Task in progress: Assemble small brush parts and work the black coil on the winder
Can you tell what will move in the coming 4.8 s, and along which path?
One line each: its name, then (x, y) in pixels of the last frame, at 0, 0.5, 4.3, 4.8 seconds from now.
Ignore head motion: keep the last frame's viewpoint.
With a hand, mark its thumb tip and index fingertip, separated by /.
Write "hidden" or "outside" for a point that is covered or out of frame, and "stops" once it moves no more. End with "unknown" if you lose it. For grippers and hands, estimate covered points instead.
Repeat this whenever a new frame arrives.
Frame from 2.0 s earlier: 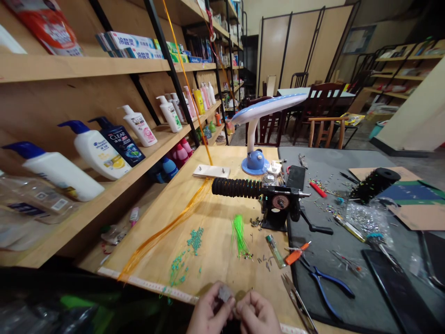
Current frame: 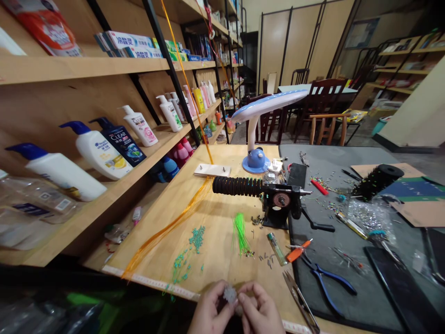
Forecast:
left hand: (238, 295)/(231, 306) (240, 295)/(233, 304) (378, 246)/(374, 243) (369, 252)/(364, 245)
right hand: (242, 290)/(237, 297) (247, 283)/(245, 295) unknown

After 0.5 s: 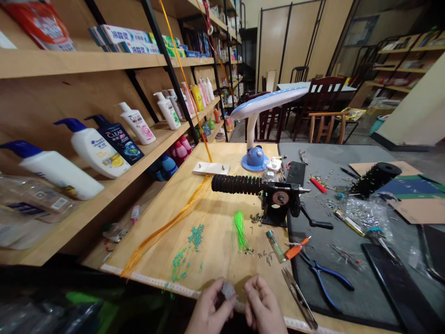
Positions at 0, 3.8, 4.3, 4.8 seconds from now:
left hand: (239, 292)/(233, 301) (376, 242)/(372, 240) (367, 249)/(362, 242) (376, 250)/(371, 244)

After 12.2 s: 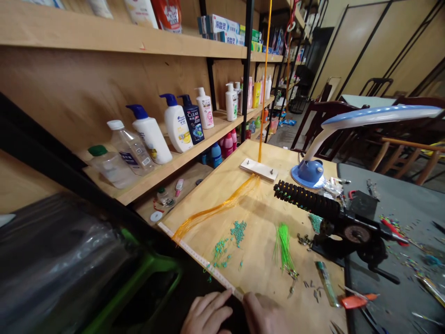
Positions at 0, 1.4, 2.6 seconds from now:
left hand: outside/(231, 312) (218, 317)/(232, 294) (221, 315)/(233, 295)
right hand: (250, 304)/(246, 311) outside outside

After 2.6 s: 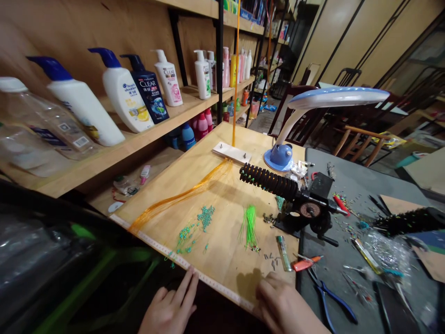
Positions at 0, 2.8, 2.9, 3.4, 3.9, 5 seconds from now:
left hand: (183, 296)/(198, 276) (169, 310)/(196, 274) (169, 309)/(196, 275) (172, 303)/(196, 275) (187, 294)/(199, 275) (205, 257)/(197, 269)
right hand: (266, 302)/(259, 306) (250, 297)/(245, 306) (248, 298)/(243, 305) (244, 299)/(241, 308) (243, 296)/(240, 306) (247, 270)/(237, 268)

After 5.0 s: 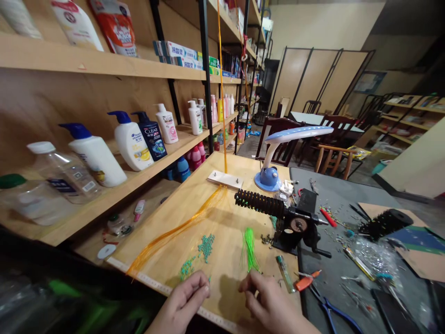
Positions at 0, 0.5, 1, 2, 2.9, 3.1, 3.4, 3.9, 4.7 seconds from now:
thin clear line with small fittings: (224, 284) (227, 288) (224, 290) (219, 294) (228, 286) (230, 285) (228, 286) (229, 283) (226, 282)
left hand: (211, 283)/(204, 300) (215, 281)/(210, 298) (215, 280)/(210, 295) (216, 288)/(212, 300) (209, 276)/(206, 290) (210, 275)/(206, 289) (208, 276)/(205, 288) (212, 276)/(210, 292) (210, 278)/(208, 294)
right hand: (252, 295)/(242, 295) (246, 288)/(241, 298) (232, 289)/(239, 297) (225, 293)/(222, 300) (256, 291)/(245, 291) (257, 289)/(250, 288) (253, 286)/(249, 291) (249, 281)/(247, 286) (239, 277)/(243, 283)

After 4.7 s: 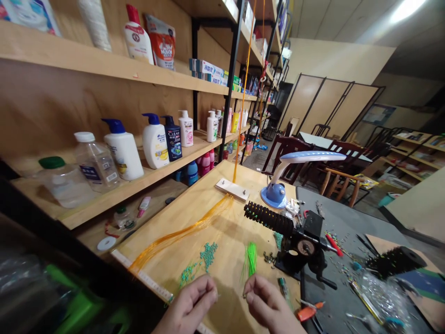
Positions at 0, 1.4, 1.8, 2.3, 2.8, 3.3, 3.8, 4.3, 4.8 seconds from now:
thin clear line with small fittings: (231, 296) (229, 295) (237, 292) (268, 293) (271, 294) (274, 290) (279, 289) stops
left hand: (217, 287)/(211, 306) (214, 284)/(210, 300) (225, 287)/(219, 303) (267, 294)/(266, 295) (268, 294)/(266, 296) (263, 298)/(266, 301) (263, 304)/(272, 297) (274, 293)/(272, 304) (268, 294)/(270, 294)
right hand: (245, 292)/(246, 300) (256, 301)/(255, 309) (266, 292)/(267, 302) (272, 289)/(270, 306) (273, 287)/(278, 302) (278, 273)/(290, 288) (277, 273)/(290, 289) (279, 277)/(294, 292) (280, 275)/(295, 289)

